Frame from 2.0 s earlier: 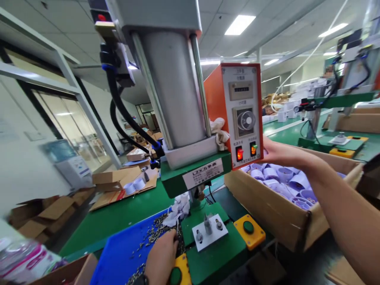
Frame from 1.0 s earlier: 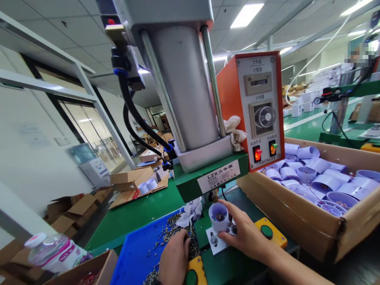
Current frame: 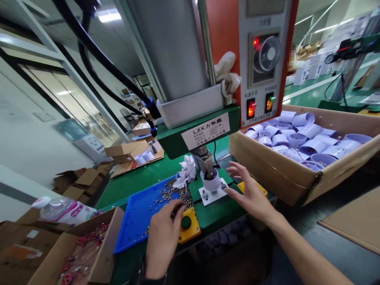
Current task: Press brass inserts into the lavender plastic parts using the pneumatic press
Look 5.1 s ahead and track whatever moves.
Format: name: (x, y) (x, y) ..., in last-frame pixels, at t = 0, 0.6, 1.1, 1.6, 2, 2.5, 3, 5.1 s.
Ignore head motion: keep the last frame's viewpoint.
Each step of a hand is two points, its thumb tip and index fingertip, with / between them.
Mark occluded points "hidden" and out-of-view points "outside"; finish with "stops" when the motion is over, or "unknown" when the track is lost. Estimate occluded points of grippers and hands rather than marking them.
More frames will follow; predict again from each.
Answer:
left hand: (184, 208)/(185, 206) (206, 173)/(208, 175) (209, 174)/(208, 172) (190, 236)/(191, 223) (185, 204)/(186, 202) (180, 207)/(186, 207) (181, 204)/(185, 205) (189, 192)/(188, 192)
right hand: (226, 188)/(229, 165) (204, 187)/(203, 168) (204, 190)/(202, 169) (250, 192)/(246, 189) (249, 192)/(246, 190) (233, 186)/(231, 175) (205, 191)/(220, 159) (245, 238)/(242, 241)

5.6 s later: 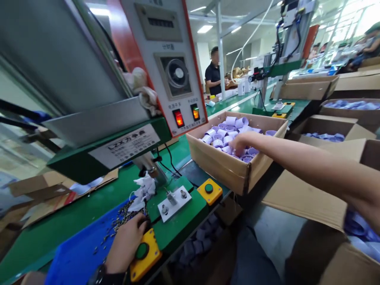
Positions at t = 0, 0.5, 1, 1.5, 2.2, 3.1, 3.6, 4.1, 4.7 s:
lavender plastic cup part: hidden (205, 136) (165, 190) (169, 196) (163, 200) (162, 194) stops
left hand: (146, 219)/(149, 220) (146, 225)/(150, 226) (145, 228)/(150, 229) (141, 260)/(147, 256) (136, 216)/(140, 212) (162, 192)/(161, 193) (145, 217)/(147, 209) (139, 245)/(145, 235) (141, 234)/(150, 233)
right hand: (225, 141)/(229, 140) (198, 144)/(200, 132) (158, 200)/(153, 185) (184, 200)/(180, 187) (167, 206)/(169, 178) (159, 208)/(159, 180) (194, 197)/(189, 184) (210, 197)/(207, 194) (196, 191)/(192, 186)

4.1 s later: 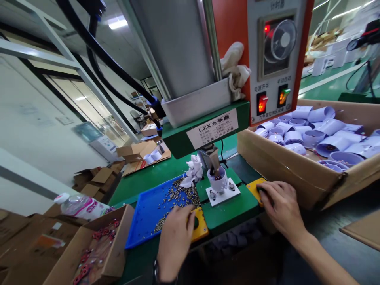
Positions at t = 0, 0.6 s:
left hand: (192, 210)/(194, 204) (190, 203)/(196, 204)
right hand: (261, 191)/(258, 187) (249, 181)/(244, 175)

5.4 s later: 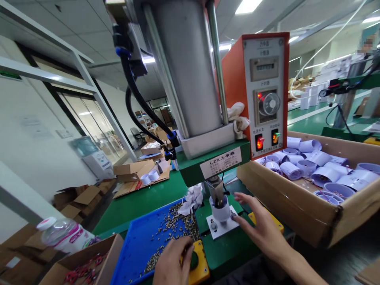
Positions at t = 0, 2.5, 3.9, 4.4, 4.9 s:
left hand: (192, 246)/(194, 245) (189, 239)/(196, 236) (192, 228)/(196, 229) (190, 223)/(195, 226) (191, 229)/(193, 229)
right hand: (237, 215)/(235, 196) (253, 217)/(249, 211) unknown

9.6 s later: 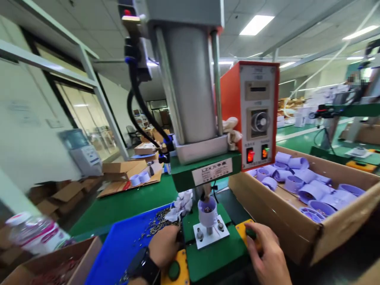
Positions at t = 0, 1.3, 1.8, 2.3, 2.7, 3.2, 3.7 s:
lavender plastic cup part: hidden hidden hidden (281, 165) (217, 206) (204, 212) (206, 211)
left hand: (176, 240)/(180, 241) (177, 239)/(181, 241) (179, 232)/(182, 236) (178, 233)/(179, 238) (173, 237)/(178, 238) stops

